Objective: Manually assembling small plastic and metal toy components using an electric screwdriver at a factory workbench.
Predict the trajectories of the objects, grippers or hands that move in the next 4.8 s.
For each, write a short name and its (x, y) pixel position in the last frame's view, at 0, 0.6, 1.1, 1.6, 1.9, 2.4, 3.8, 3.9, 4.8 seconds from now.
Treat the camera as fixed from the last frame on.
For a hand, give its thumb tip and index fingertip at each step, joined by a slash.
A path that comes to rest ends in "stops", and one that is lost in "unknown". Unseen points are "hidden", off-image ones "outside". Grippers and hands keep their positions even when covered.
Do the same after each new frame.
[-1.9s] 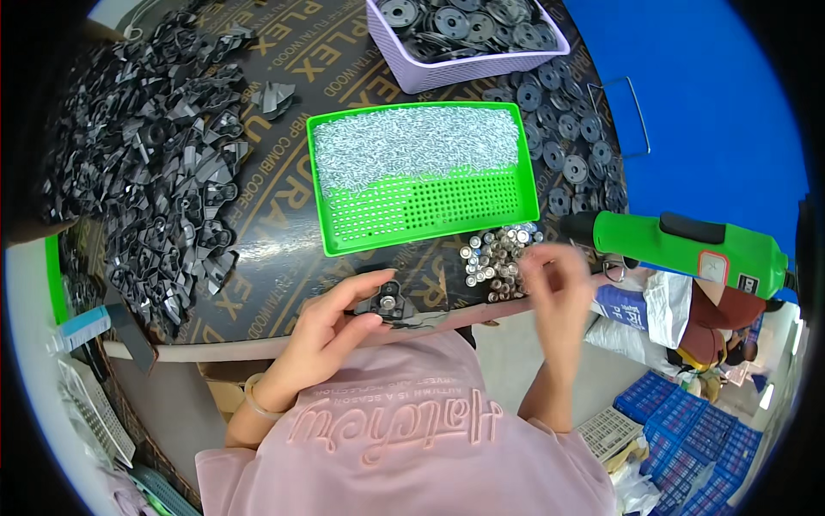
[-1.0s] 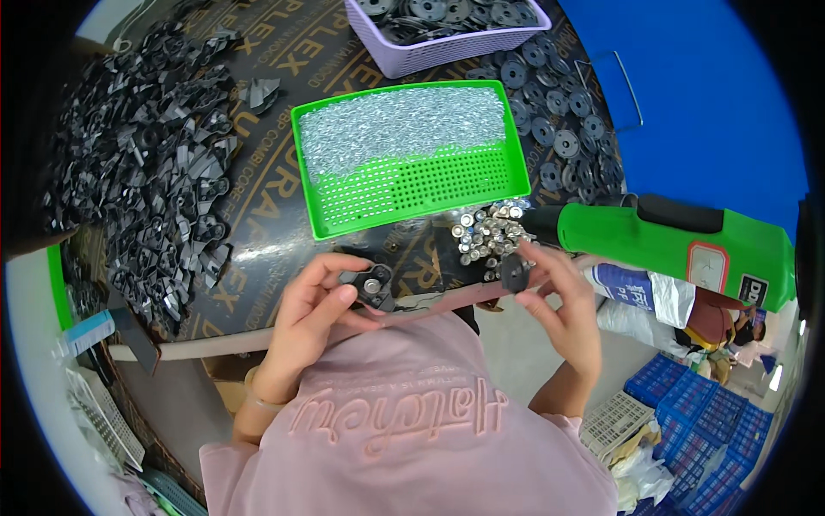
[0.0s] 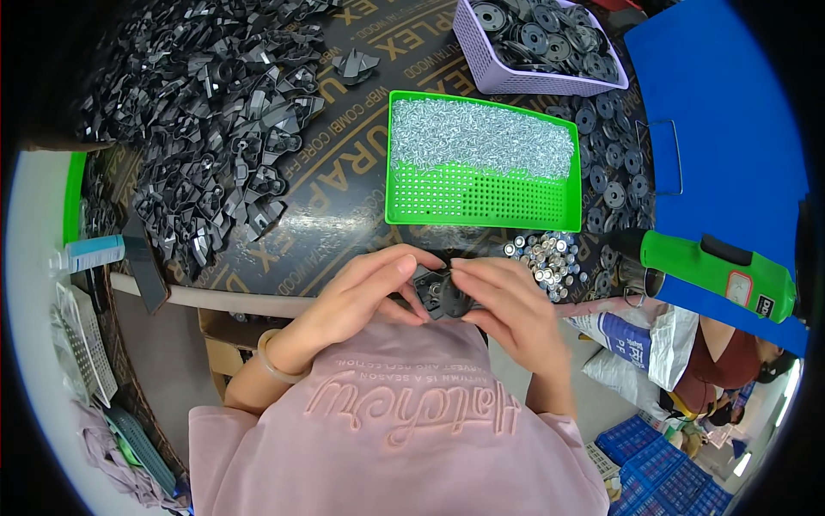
black plastic housing: (431, 292) (419, 288) (343, 267) (339, 243) stops
black plastic disc: (449, 297) (421, 296) (339, 271) (346, 255) stops
black plastic housing: hidden hidden hidden (264, 217) (263, 208) (330, 235) (428, 282) (431, 283) (431, 290)
small metal bearing: hidden hidden hidden hidden hidden (506, 271) (430, 282) (431, 284) (433, 291)
left hand: (410, 255)/(436, 263) (422, 291)/(428, 268) (337, 271)/(329, 240) (269, 219)/(250, 197) (261, 214)/(251, 197) (310, 230)/(320, 198) (415, 271)/(427, 243) (416, 270)/(431, 245) (417, 276)/(434, 250)
right hand: (467, 317)/(461, 273) (444, 319)/(429, 278) (471, 297)/(472, 266) (517, 266)/(524, 257) (511, 261)/(519, 254) (511, 270)/(514, 271) (606, 251)/(609, 242) (616, 211)/(628, 188) (592, 242)/(595, 214)

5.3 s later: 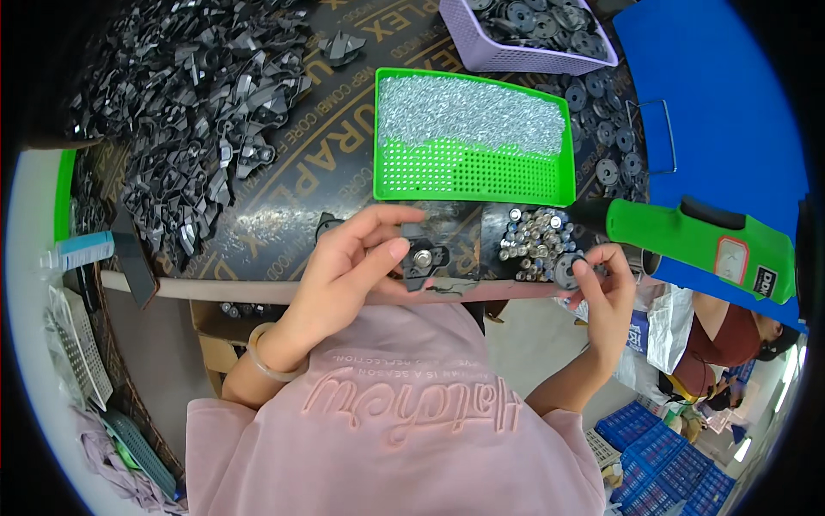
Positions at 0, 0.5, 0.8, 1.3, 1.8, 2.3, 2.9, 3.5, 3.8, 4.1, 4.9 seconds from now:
black plastic housing: (421, 258) (417, 250) (427, 245) (419, 245) (410, 249) (423, 246) (439, 246) (437, 246) (437, 246) (425, 245) (421, 245)
black plastic disc: (570, 270) (539, 230) (507, 245) (531, 243) (508, 241) (506, 229) (493, 249) (448, 252) (448, 252) (432, 253) (426, 250)
small metal bearing: (423, 258) (418, 250) (427, 245) (419, 245) (410, 248) (423, 245) (440, 246) hidden hidden hidden (419, 249)
left hand: (404, 243)/(421, 217) (389, 232)/(410, 207) (393, 224)/(420, 205) (390, 226)/(411, 205) (386, 237)/(402, 208) (398, 234)/(413, 202) (407, 250)/(427, 202) (405, 261)/(430, 208) (406, 260)/(429, 210) (413, 267)/(425, 215) (404, 248)/(407, 211)
right hand: (583, 257)/(586, 256) (532, 223)/(512, 228) (523, 223)/(515, 221) (532, 217)/(512, 199) (521, 226)/(517, 209) (519, 210)/(516, 189) (511, 232)/(521, 227) (455, 243)/(465, 236) (450, 245)/(463, 236) (438, 256)/(451, 242) (420, 281)/(431, 215)

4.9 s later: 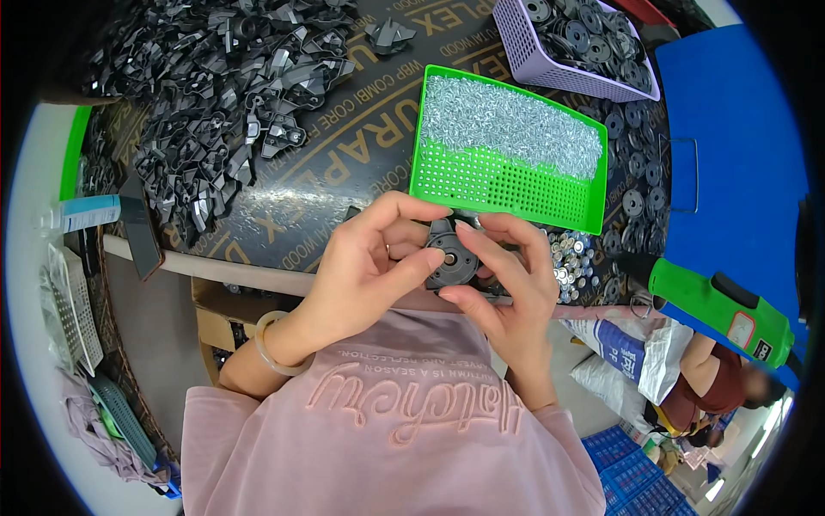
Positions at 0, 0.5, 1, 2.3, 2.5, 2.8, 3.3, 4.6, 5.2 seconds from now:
black plastic housing: (449, 253) (463, 250) (473, 256) (462, 262) (458, 258) (403, 241) (401, 241) hidden hidden
black plastic disc: (451, 258) (465, 252) (474, 258) (464, 266) (460, 262) (403, 244) (401, 245) hidden hidden
black plastic housing: hidden hidden hidden hidden hidden hidden (270, 144) (469, 270) (460, 261)
small metal bearing: (449, 258) (464, 252) (473, 260) hidden hidden hidden hidden hidden hidden
small metal bearing: hidden hidden hidden hidden hidden hidden hidden (474, 273) (461, 262)
left hand: (433, 256)/(441, 217) (423, 234)/(448, 205) (436, 288)/(459, 211) (411, 256)/(423, 215) (283, 138)/(270, 127) (278, 131)/(255, 108) (276, 146)/(259, 125) (476, 308)/(482, 231) (458, 301)/(471, 220)
right hand: (443, 290)/(466, 225) (452, 286)/(481, 225) (457, 292)/(488, 231) (469, 264)/(480, 246) (466, 260)/(479, 238) (420, 246)/(433, 229) (539, 241)/(551, 239) (476, 265)/(496, 269) (620, 272)/(625, 262)

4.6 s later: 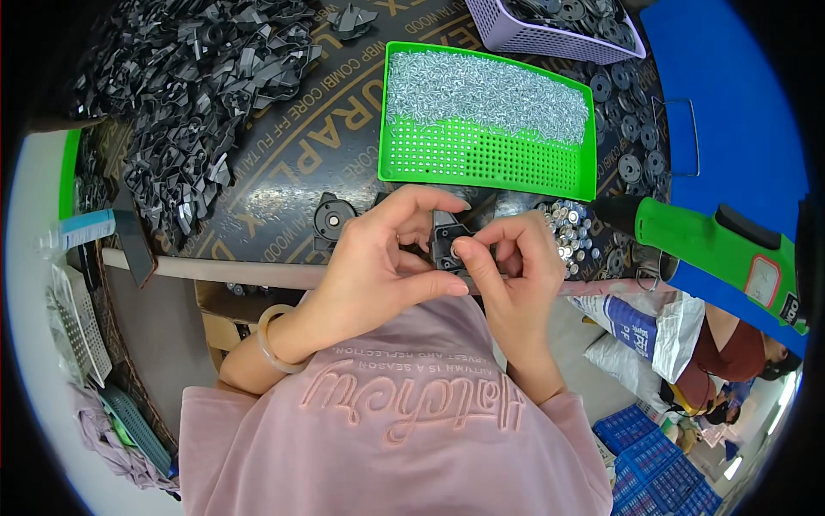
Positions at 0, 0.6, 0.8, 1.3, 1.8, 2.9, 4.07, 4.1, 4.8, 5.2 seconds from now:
black plastic housing: (450, 245) (456, 230) (432, 231) (401, 220) (408, 225) (429, 232) (427, 241) (425, 241) (422, 261) (453, 218)
black plastic disc: hidden hidden hidden hidden hidden (575, 262) (440, 250) (439, 250) (430, 270) (455, 223)
small metal bearing: (456, 249) (440, 237) (420, 239) (392, 231) (399, 234) (420, 244) hidden hidden hidden hidden
left hand: (461, 286)/(460, 203) (440, 280)/(447, 192) (424, 279)/(425, 189) (401, 269)/(397, 185) (402, 270)/(402, 185) (423, 287)/(427, 196) (447, 292)/(463, 210) (446, 290)/(462, 210) (431, 300)/(433, 183) (256, 149)/(245, 131)
right hand: (457, 240)/(480, 243) (622, 241)/(627, 231) (646, 114)/(647, 92) (625, 101)/(615, 76) (613, 128)/(613, 99) (598, 263)/(577, 238) (459, 281)/(450, 258) (458, 282)/(450, 258) (453, 275)/(455, 257) (477, 231)/(483, 222)

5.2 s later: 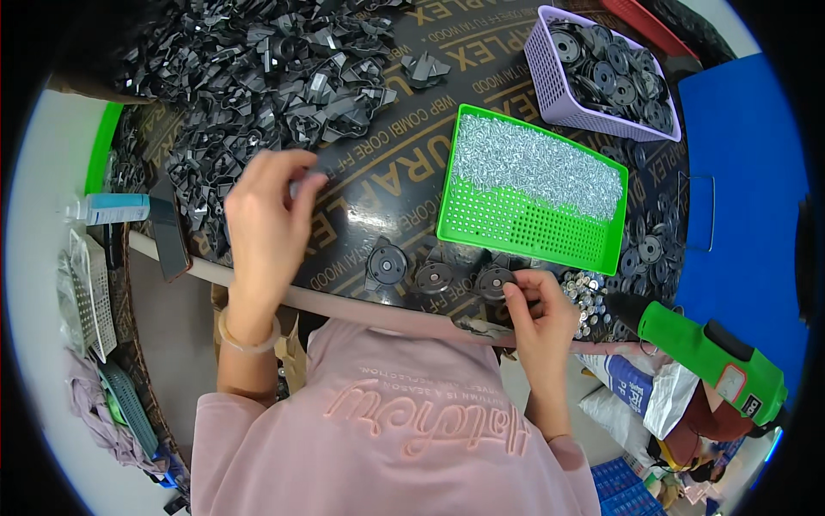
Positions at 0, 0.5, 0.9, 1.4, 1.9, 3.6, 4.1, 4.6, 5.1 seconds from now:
black plastic housing: (496, 280) (466, 271) stops
black plastic disc: (496, 284) (461, 274) stops
black plastic housing: hidden hidden (273, 173) (377, 206) (464, 288) (494, 314) (493, 320) (497, 328) (496, 316)
small metal bearing: hidden hidden hidden hidden hidden (509, 328) (497, 323) (501, 331) (497, 317)
left hand: (319, 179)/(312, 160) (289, 161)/(272, 131) (283, 165)/(274, 155) (350, 218)/(356, 195) (453, 327)/(459, 290) (470, 341)/(495, 285) (478, 346)/(508, 296) (480, 353)/(512, 299) (476, 344)/(506, 281)
right hand: (508, 288)/(514, 280) (469, 278)/(478, 270) (538, 308)/(545, 302) (538, 315)/(547, 310) (552, 313)/(558, 311) (515, 325)/(524, 319) (501, 326)/(514, 323) (502, 336)/(512, 329) (602, 320)/(611, 312)

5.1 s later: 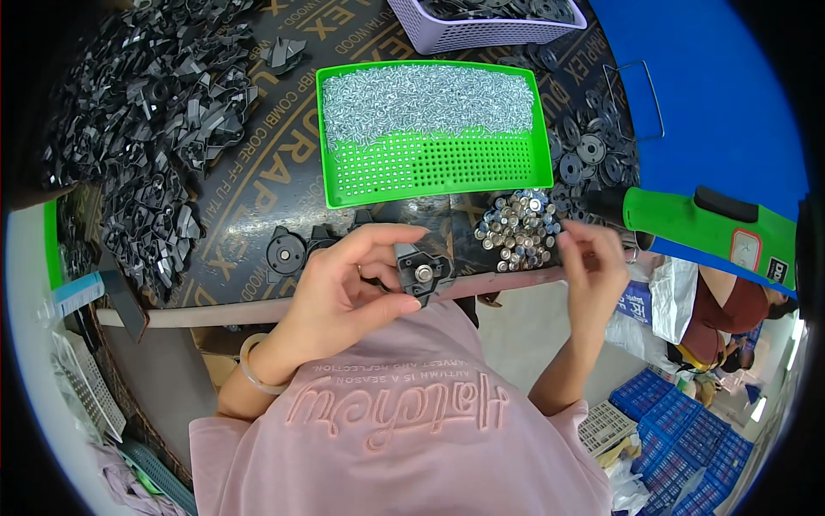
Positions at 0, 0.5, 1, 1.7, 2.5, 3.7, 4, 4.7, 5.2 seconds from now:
black plastic housing: (421, 272) (412, 265) (416, 262) (425, 262) (418, 248) (438, 257) (400, 247) (388, 242) (388, 242)
black plastic disc: hidden hidden hidden (562, 255) (438, 250) (441, 260) (402, 249) (389, 245) (389, 245)
black plastic housing: hidden hidden hidden hidden hidden hidden (176, 189) (190, 192) (295, 227)
left hand: (412, 307)/(420, 231) (403, 300)/(409, 224) (405, 296)/(407, 223) (417, 299)/(416, 222) (423, 288)/(418, 212) (186, 196)/(165, 183) (186, 190)/(161, 177) (210, 211)/(180, 172) (308, 266)/(294, 198)
right hand: (559, 241)/(567, 229) (587, 207)/(601, 185) (587, 205)/(601, 183) (591, 268)/(553, 230) (462, 231)/(469, 233) (460, 249)/(463, 246) (419, 246)/(428, 239) (593, 221)/(601, 225) (547, 231)/(554, 220)

